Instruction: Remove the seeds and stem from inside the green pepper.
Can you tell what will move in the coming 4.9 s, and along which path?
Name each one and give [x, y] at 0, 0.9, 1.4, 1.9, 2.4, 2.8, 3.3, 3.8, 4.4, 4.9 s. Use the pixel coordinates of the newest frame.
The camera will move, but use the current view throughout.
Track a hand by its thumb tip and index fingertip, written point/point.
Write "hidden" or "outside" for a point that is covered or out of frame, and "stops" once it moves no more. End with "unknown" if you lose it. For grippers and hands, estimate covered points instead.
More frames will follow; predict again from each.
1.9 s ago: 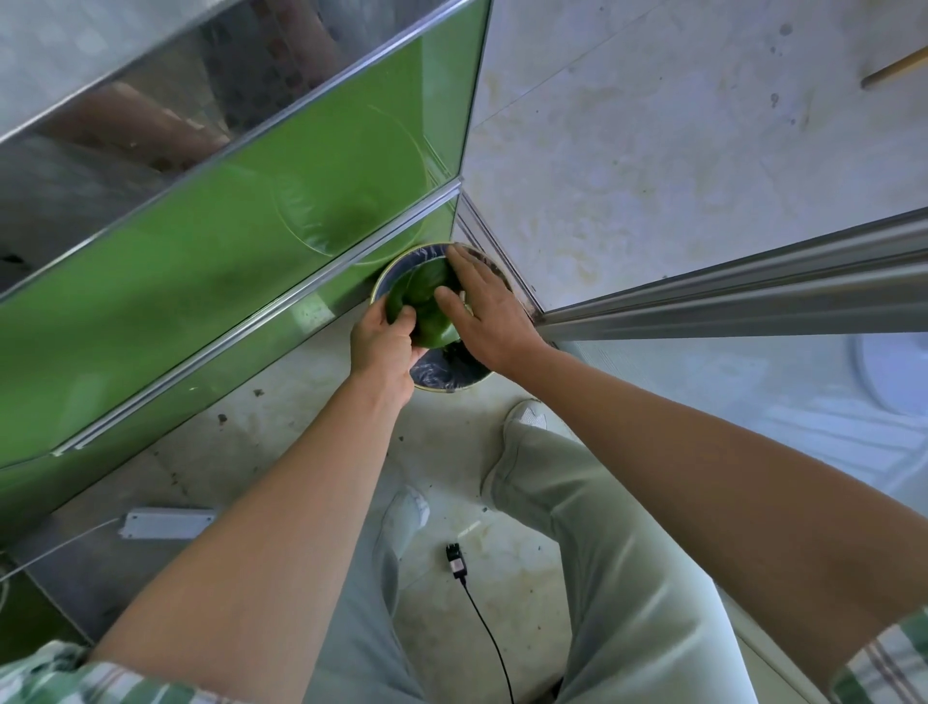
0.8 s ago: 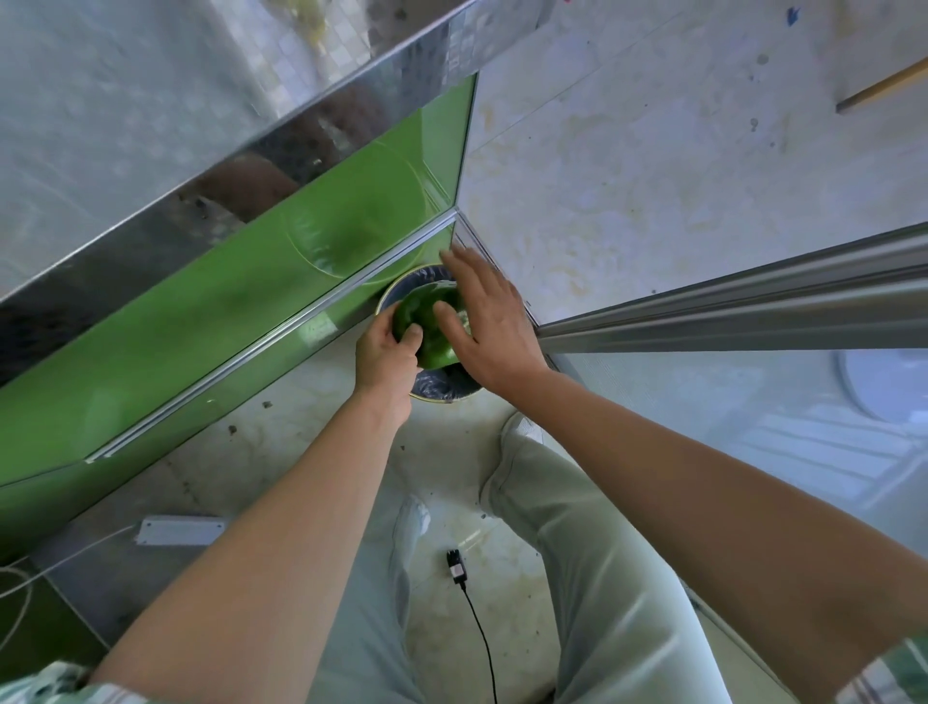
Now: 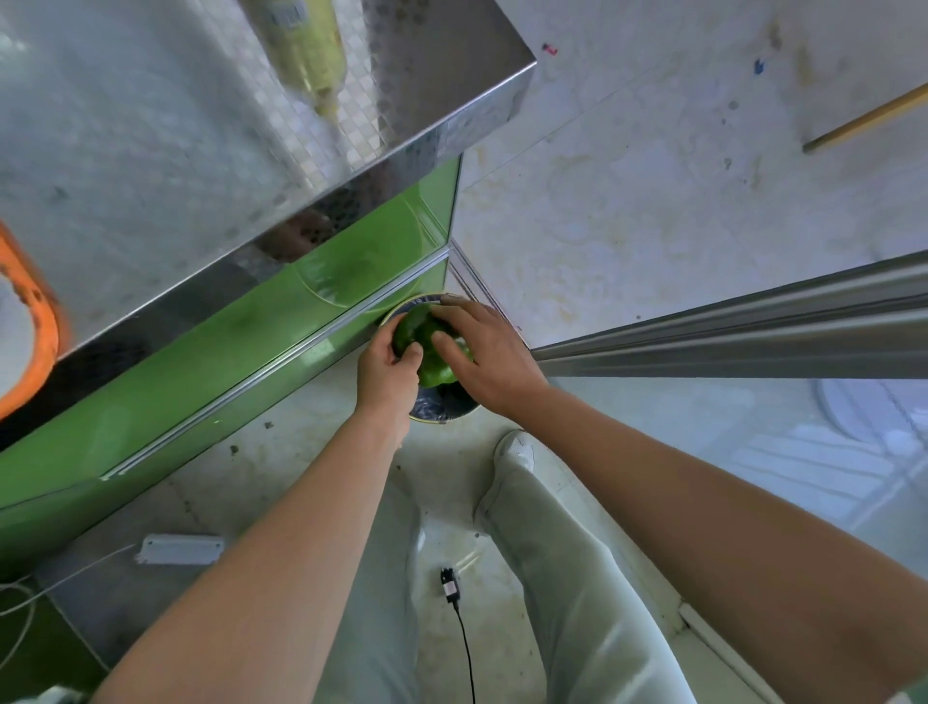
green bell pepper half: [431, 344] [433, 342] [441, 334] [476, 331] [447, 352] [424, 354] [435, 371] [427, 369] [419, 365] [427, 371]
left hand: [418, 347]/[414, 315] [422, 352]/[413, 333] [425, 353]/[423, 341] [409, 332]/[420, 356] [466, 334]/[455, 316] [400, 316]/[442, 338] [428, 328]/[459, 352] [417, 328]/[447, 351] [411, 330]/[430, 341] [425, 331]/[440, 344]
right hand: [440, 326]/[437, 296] [473, 317]/[498, 268] [473, 313]/[474, 310] [495, 314]/[487, 333] [472, 311]/[449, 335] [467, 331]/[472, 328] [447, 352]/[449, 351] [416, 351]/[446, 347] [457, 343]/[448, 347] [422, 358]/[456, 343]

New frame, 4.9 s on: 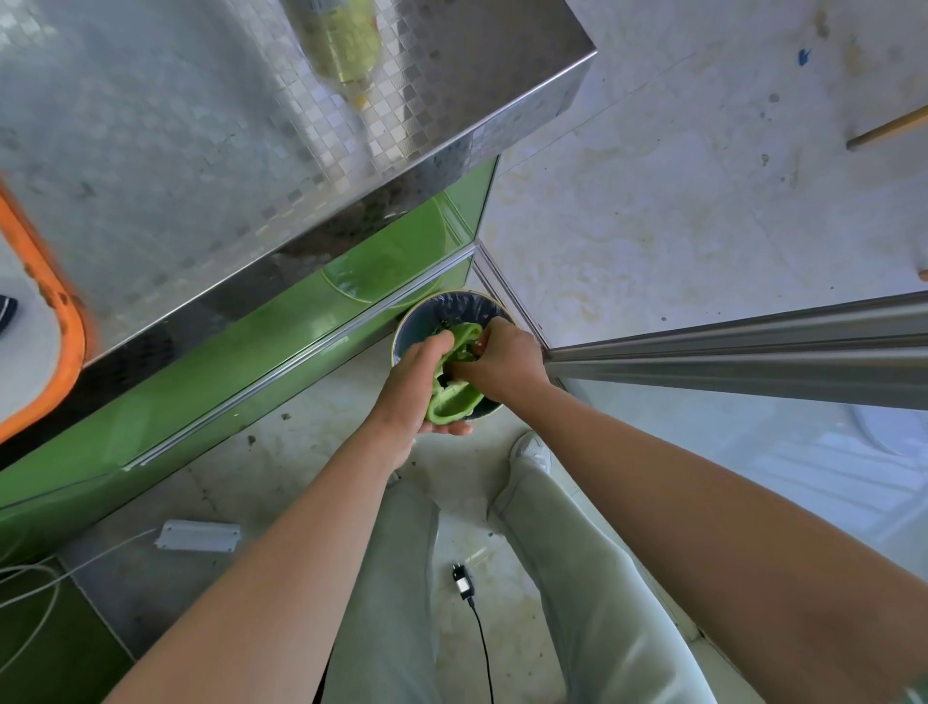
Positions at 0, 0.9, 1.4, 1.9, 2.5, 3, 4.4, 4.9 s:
green bell pepper half: [454, 376] [448, 379] [433, 373] [439, 348] [441, 366] [436, 378] [432, 378] [427, 377]
left hand: [454, 335]/[467, 348] [435, 338]/[468, 363] [426, 335]/[425, 345] [441, 325]/[425, 322] [434, 335]/[449, 340] [421, 339]/[451, 365] [421, 340]/[449, 366] [408, 340]/[439, 365]
right hand: [448, 362]/[483, 346] [455, 353]/[463, 353] [473, 343]/[479, 321] [466, 321]/[461, 309] [449, 380]/[455, 347] [473, 360]/[449, 354] [445, 381]/[448, 375] [456, 354]/[450, 352]

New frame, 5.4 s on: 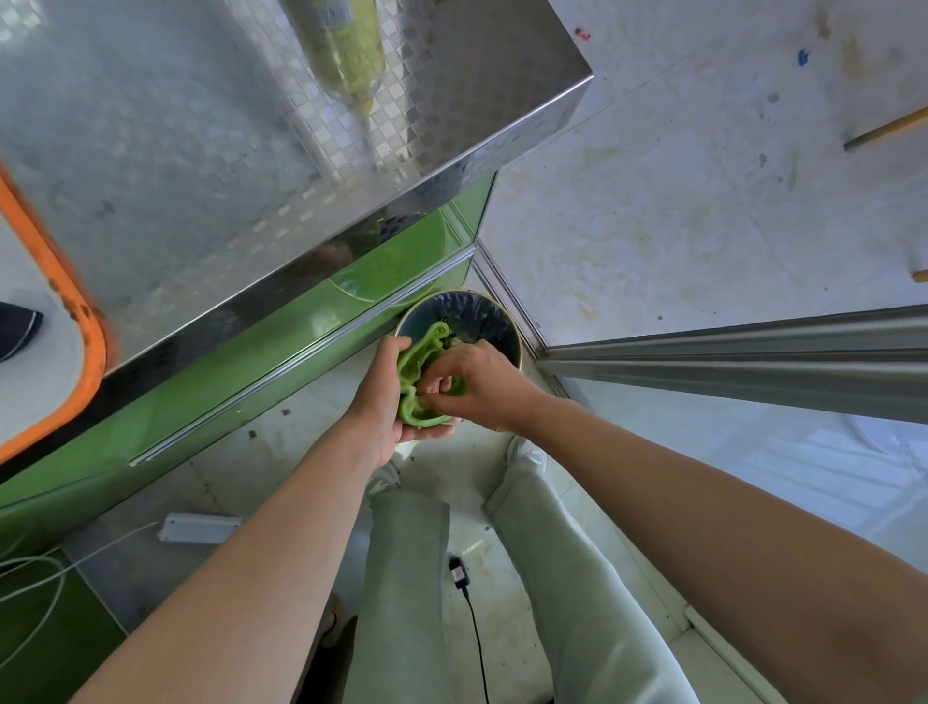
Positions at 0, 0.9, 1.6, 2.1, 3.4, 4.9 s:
left hand: [413, 341]/[451, 365] [413, 350]/[448, 370] [394, 342]/[425, 350] [401, 345]/[438, 353] [408, 347]/[445, 363] [399, 345]/[416, 363]
right hand: [422, 397]/[422, 396] [427, 400]/[428, 402] [494, 356]/[479, 346] [444, 379]/[455, 372] [431, 364]/[447, 359] [461, 358]/[449, 349]

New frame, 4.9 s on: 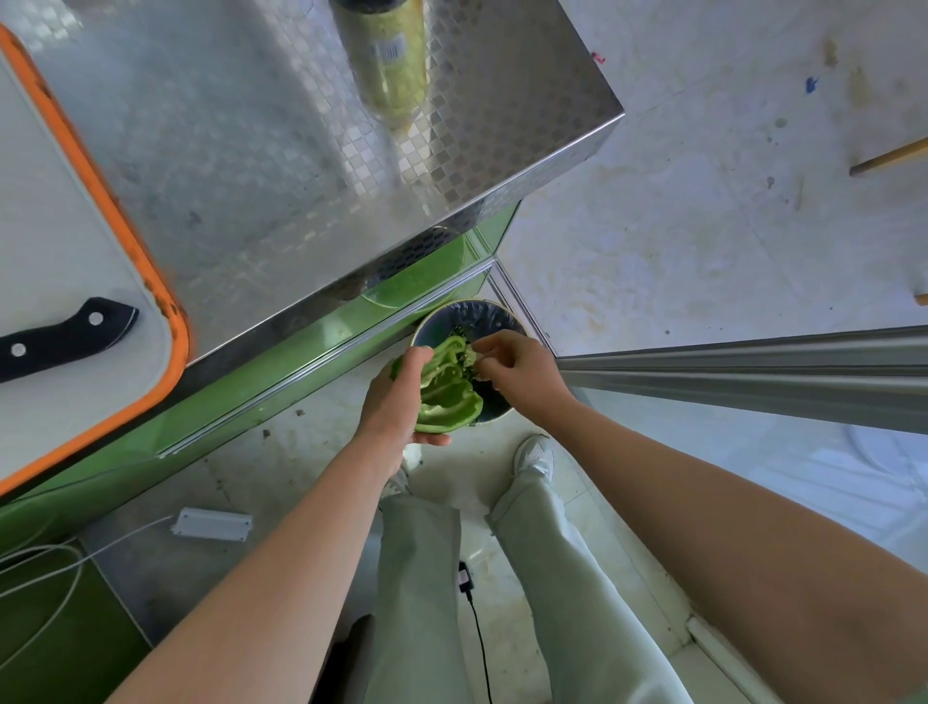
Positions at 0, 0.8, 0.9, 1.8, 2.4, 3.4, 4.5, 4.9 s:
green bell pepper half: [442, 388] [446, 382] [448, 385] [443, 387] [453, 387] [451, 385] [440, 367] [454, 371]
left hand: [429, 349]/[442, 367] [428, 346]/[441, 364] [430, 349]/[446, 365] [421, 353]/[442, 370] [440, 350]/[458, 366] [443, 348]/[449, 361] [438, 363]/[432, 347] [444, 345]/[458, 349]
right hand: [484, 364]/[472, 355] [500, 359]/[482, 361] [482, 363]/[469, 354] [504, 362]/[476, 356] [463, 379]/[472, 372] [466, 380]/[470, 382] [499, 358]/[482, 345] [442, 368]/[470, 340]

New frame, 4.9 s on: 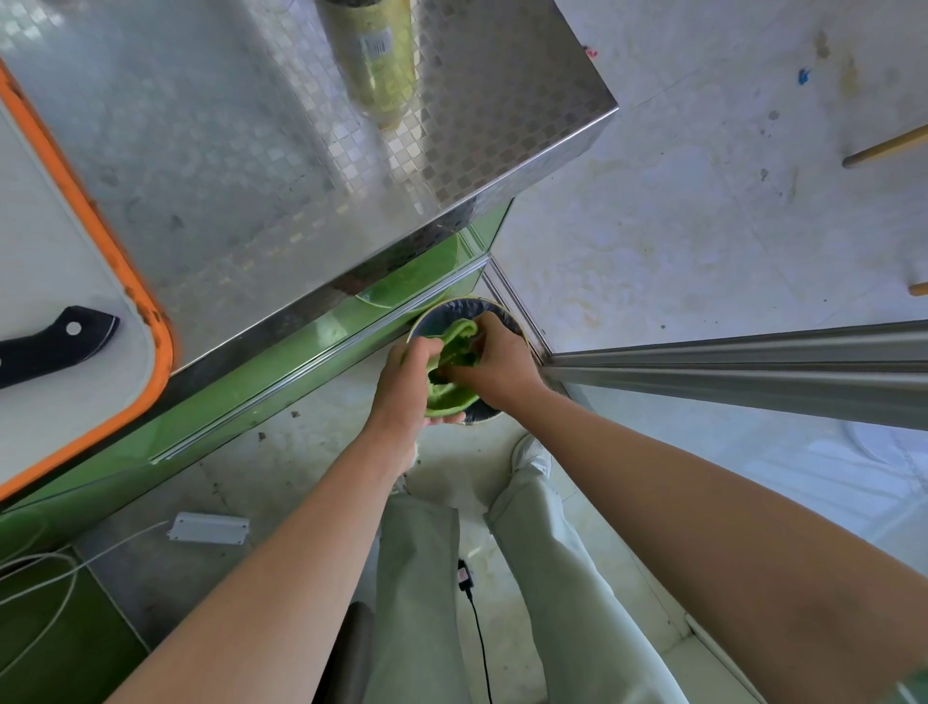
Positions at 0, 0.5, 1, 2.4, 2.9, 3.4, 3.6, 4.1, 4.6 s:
green bell pepper half: [450, 372] [449, 384] [447, 376] [432, 376] [442, 379] [433, 382] [446, 382] [448, 343] [446, 369]
left hand: [438, 346]/[453, 350] [437, 353]/[449, 363] [436, 341]/[433, 353] [405, 342]/[419, 357] [424, 343]/[436, 357] [399, 350]/[430, 365] [412, 348]/[446, 363] [451, 370]/[448, 356] [437, 377]/[445, 357]
right hand: [437, 369]/[465, 340] [464, 376]/[480, 376] [480, 343]/[465, 335] [469, 363]/[474, 334] [454, 378]/[460, 379] [497, 355]/[481, 336] [488, 343]/[472, 335] [479, 360]/[486, 350] [446, 353]/[451, 352]

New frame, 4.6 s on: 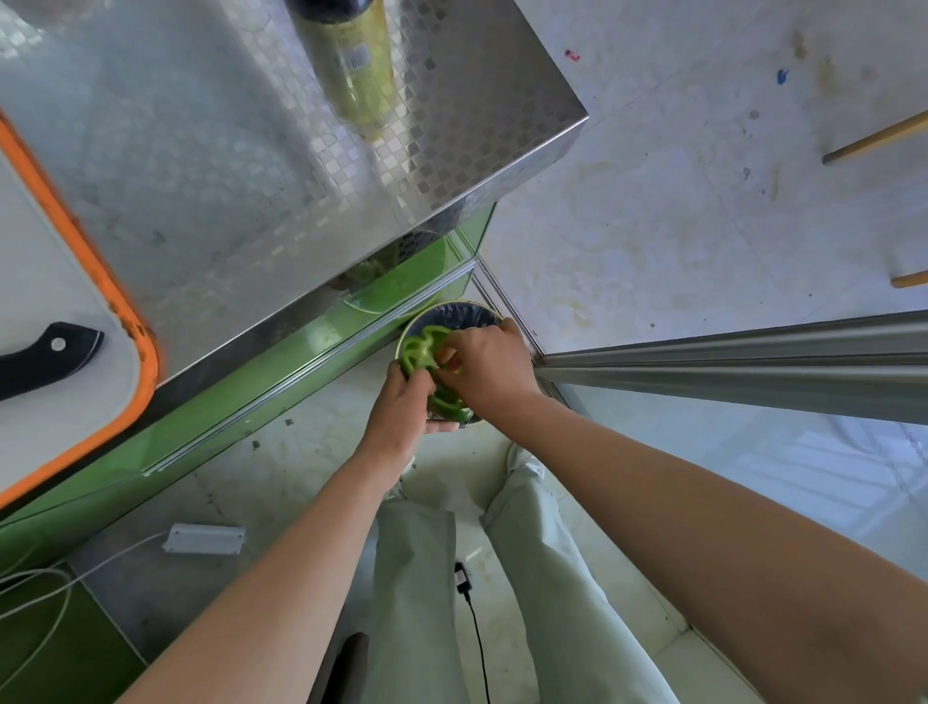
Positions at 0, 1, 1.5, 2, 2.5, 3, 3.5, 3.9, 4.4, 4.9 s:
green bell pepper half: [434, 373] [435, 392] [428, 395] [429, 385] [429, 392] [433, 393] [434, 390] [436, 396] [436, 396] [439, 407]
left hand: [425, 381]/[433, 361] [402, 382]/[425, 373] [403, 393]/[430, 388] [414, 384]/[425, 387] [410, 381]/[430, 399] [411, 371]/[446, 395] [409, 366]/[451, 386] [412, 371]/[450, 397] [390, 371]/[426, 391] [398, 367]/[432, 394]
right hand: [433, 357]/[438, 356] [460, 344]/[472, 348] [412, 391]/[435, 410] [417, 395]/[436, 404] [418, 398]/[431, 409] [420, 399]/[436, 405] [425, 392]/[433, 406] [426, 396]/[438, 407] [460, 342]/[480, 362] [430, 385]/[439, 363]

